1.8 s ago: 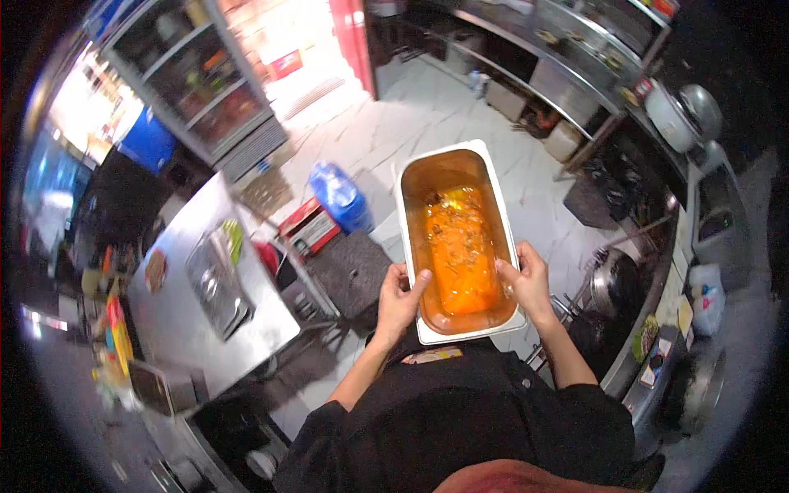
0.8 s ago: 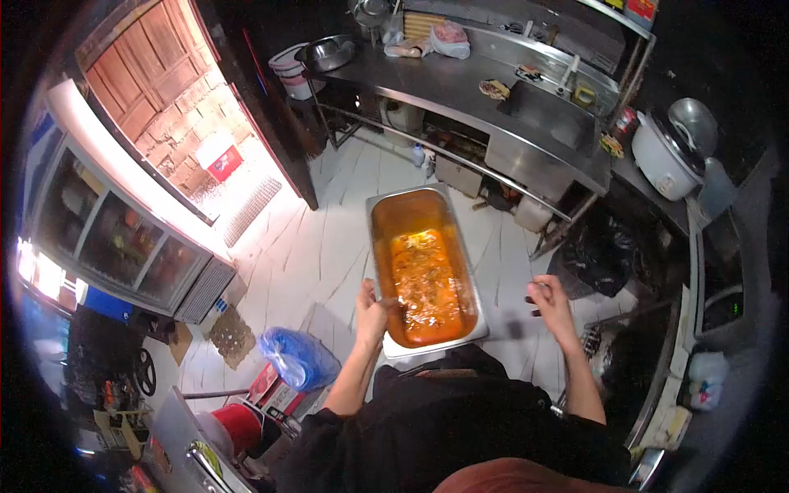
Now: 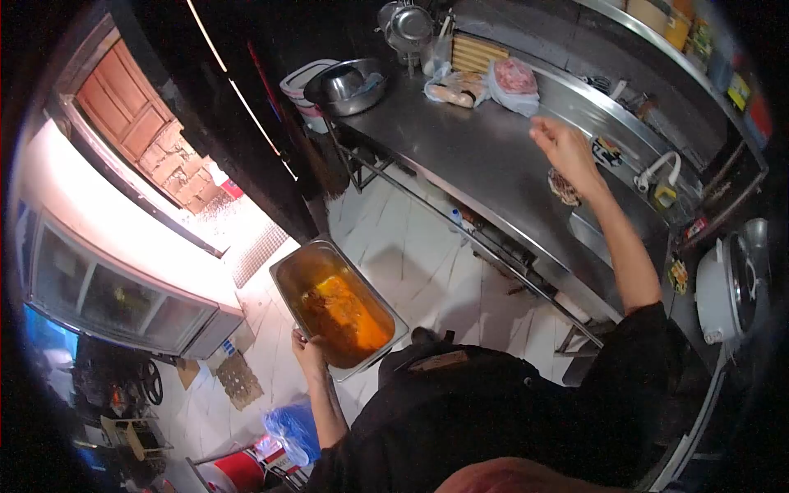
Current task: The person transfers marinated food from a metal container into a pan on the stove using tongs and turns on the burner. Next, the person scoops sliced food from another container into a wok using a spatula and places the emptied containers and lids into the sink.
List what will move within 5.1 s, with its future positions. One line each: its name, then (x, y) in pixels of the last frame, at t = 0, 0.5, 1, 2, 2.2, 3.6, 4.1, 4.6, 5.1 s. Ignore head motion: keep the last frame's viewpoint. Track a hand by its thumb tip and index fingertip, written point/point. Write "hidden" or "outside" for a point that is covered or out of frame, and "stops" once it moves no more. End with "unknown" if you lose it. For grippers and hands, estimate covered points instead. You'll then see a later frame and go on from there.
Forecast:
rectangular steel food container: (337, 308) (327, 199) (328, 143) (331, 140) (334, 135) (318, 304) outside outside outside
long metal tongs: hidden hidden hidden (438, 21) (440, 14) (262, 127) (307, 447) hidden hidden
left hand: (318, 337)/(309, 335) (307, 224)/(300, 219) (315, 151)/(309, 152) (314, 144)/(313, 143) (318, 139)/(317, 137) (338, 330)/(325, 335) outside outside outside
right hand: (537, 134)/(538, 122) (464, 11)/(470, 9) (441, 5)/(447, 6) (437, 7)/(439, 7) outside (300, 39)/(286, 39) (244, 446)/(240, 460) unknown

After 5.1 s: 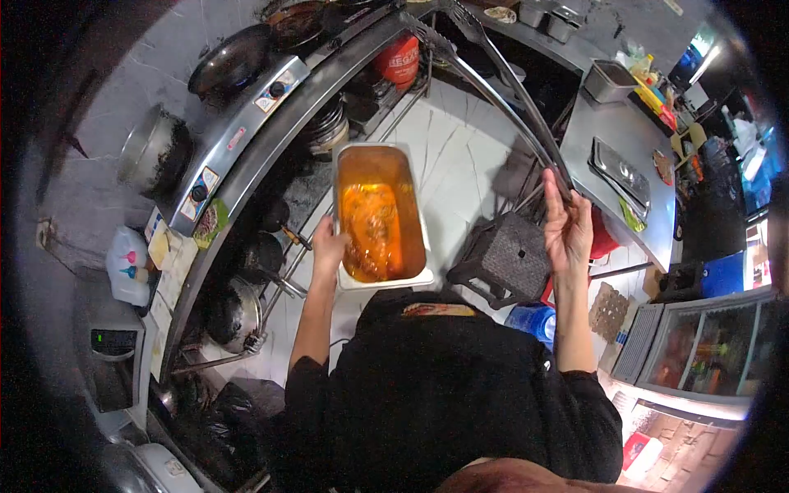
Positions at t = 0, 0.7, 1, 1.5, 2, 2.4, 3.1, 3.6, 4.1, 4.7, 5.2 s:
rectangular steel food container: (380, 216) (391, 53) outside outside outside outside outside outside stops
long metal tongs: (503, 92) (504, 22) outside outside outside outside outside outside outside outside outside
left hand: (342, 238)/(340, 226) (361, 68)/(362, 56) outside outside outside outside outside outside outside stops
right hand: (578, 194)/(563, 179) (492, 66)/(498, 52) outside outside outside outside outside outside outside outside outside

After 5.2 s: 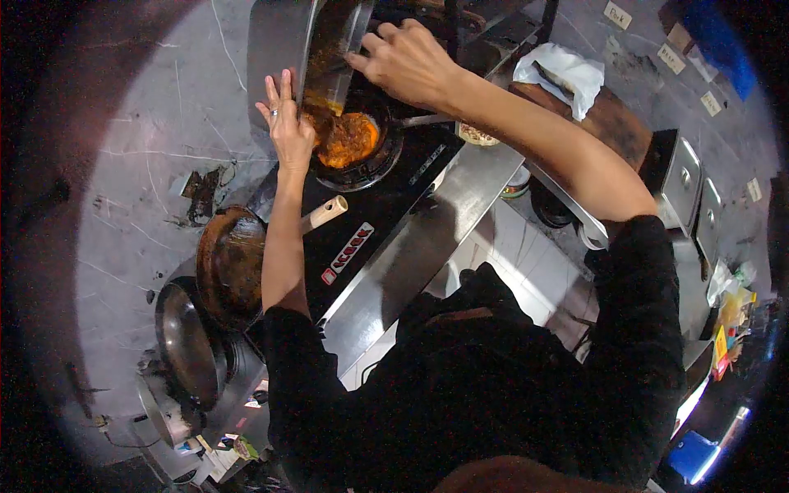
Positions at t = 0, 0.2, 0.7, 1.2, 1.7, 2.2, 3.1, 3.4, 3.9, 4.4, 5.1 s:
rectangular steel food container: (333, 59) (327, 60) (319, 65) (292, 71) (257, 74) (262, 72) (269, 70) (277, 69) (292, 64) (309, 62) (326, 60)
long metal tongs: (351, 64) (327, 70) (383, 103) (404, 112) (335, 32) (286, 41) (305, 30) (317, 30) (324, 68) (343, 77) (349, 69)
left hand: (296, 112)/(293, 78) (296, 108)/(293, 74) (287, 111)/(279, 73) (268, 116)/(250, 80) (250, 128)/(230, 113) (259, 125)/(247, 122) (259, 117)/(248, 110) (262, 111)/(250, 103) (272, 114)/(252, 80) (285, 108)/(267, 69) (293, 106)/(280, 67)
right hand: (378, 68)/(361, 56) (346, 73)/(333, 64) (423, 108)/(401, 95) (453, 120)/(429, 104) (399, 53)/(371, 22) (318, 56)/(309, 35) (350, 40)/(344, 23) (361, 48)/(365, 36) (357, 68)/(347, 55) (386, 80)/(384, 68) (387, 74)/(361, 53)

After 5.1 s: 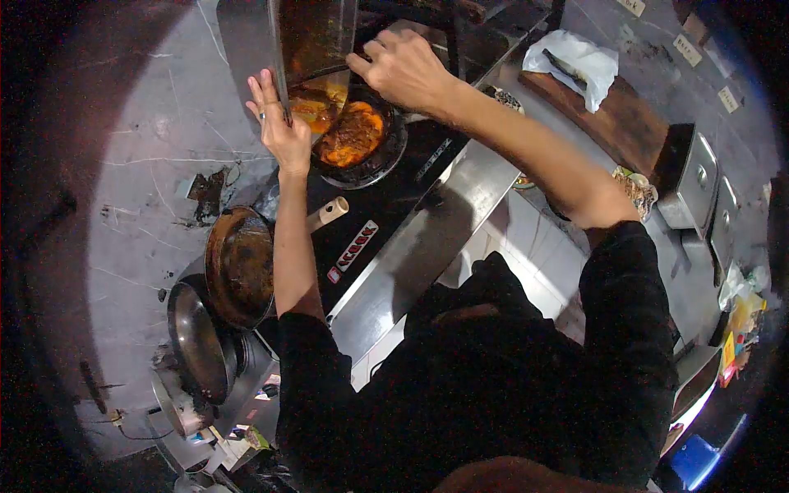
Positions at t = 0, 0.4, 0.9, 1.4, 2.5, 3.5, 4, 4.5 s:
rectangular steel food container: (314, 62) (306, 62) (295, 67) (278, 80) (231, 117) (202, 158) (194, 185) (245, 482)
long metal tongs: (339, 69) (392, 100) (365, 89) (362, 90) (383, 105) (401, 108) (428, 149) (240, 419)
left hand: (285, 111)/(266, 73) (279, 107)/(264, 73) (271, 113)/(256, 78) (261, 114)/(231, 87) (239, 141)/(189, 137) (212, 168)/(182, 195) (198, 221)/(181, 226) (274, 492)/outside
right hand: (379, 72)/(350, 52) (449, 113)/(421, 90) (428, 97)/(403, 75) (428, 98)/(396, 76) (460, 111)/(437, 94) (472, 126)/(452, 109) (446, 143)/(441, 157) (327, 433)/(308, 414)

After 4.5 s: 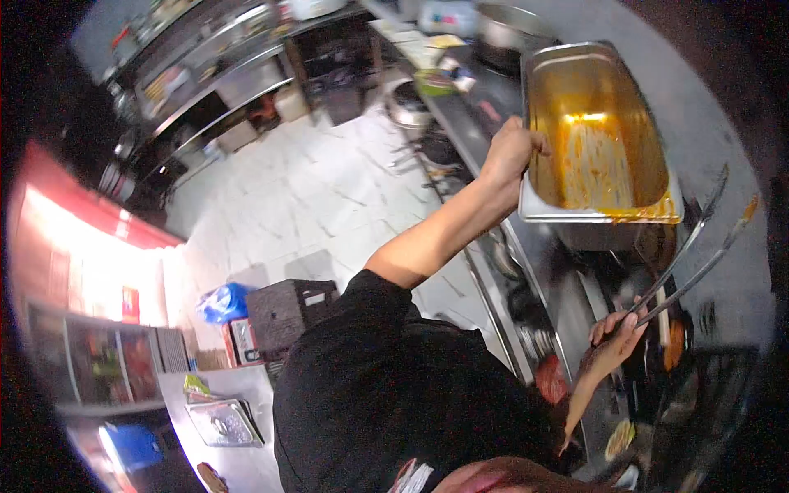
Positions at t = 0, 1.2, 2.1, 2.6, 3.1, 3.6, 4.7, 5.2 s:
rectangular steel food container: (597, 142) (218, 100) (219, 44) (233, 60) (241, 67) hidden hidden hidden
long metal tongs: (688, 261) (256, 54) (266, 25) (261, 26) (258, 36) (240, 73) (250, 194) (348, 347)
left hand: (545, 148)/(537, 134) (206, 115)/(203, 113) (206, 47)/(208, 48) (229, 61)/(227, 64) (246, 65)/(246, 64) (253, 33)/(251, 27) (375, 155)/(375, 157) (468, 219)/(472, 221)
right hand: (634, 316)/(639, 298) (264, 62)/(267, 67) (262, 34)/(263, 37) (249, 38)/(250, 42) (242, 45)/(245, 50) (223, 81)/(226, 87) (236, 178)/(240, 177) (312, 306)/(310, 300)

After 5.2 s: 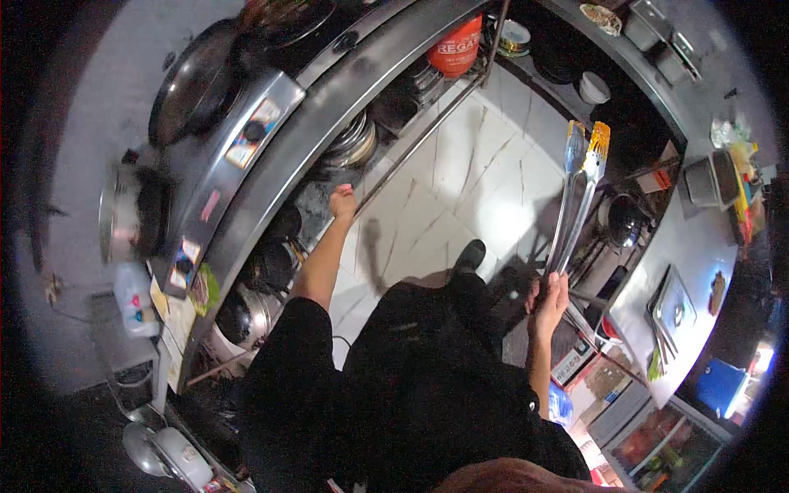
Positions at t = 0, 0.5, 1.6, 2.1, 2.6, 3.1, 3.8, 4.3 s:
long metal tongs: (574, 203) (541, 148) (515, 132) (522, 149) (524, 163) (546, 185) (580, 172) (583, 183)
steel colander with loop handles: hidden hidden (393, 136) (451, 149) (456, 168) (474, 182) (511, 160) (515, 166)
steel mixing bowl: (344, 136) (344, 136) (366, 142) (439, 159) (450, 163) (350, 130) (352, 120) (353, 121)
left hand: (347, 192)/(348, 186) (327, 146)/(323, 149) (354, 155)/(349, 151) (414, 163)/(402, 147) (424, 155)/(417, 145) (330, 152)/(323, 151) (334, 137)/(327, 138) (349, 144)/(340, 145)
right hand: (557, 273)/(549, 281) (525, 190)/(524, 193) (478, 160)/(486, 155) (483, 180)/(492, 176) (486, 198)/(497, 190) (505, 217)/(514, 208) (539, 202)/(548, 197) (542, 208)/(549, 202)

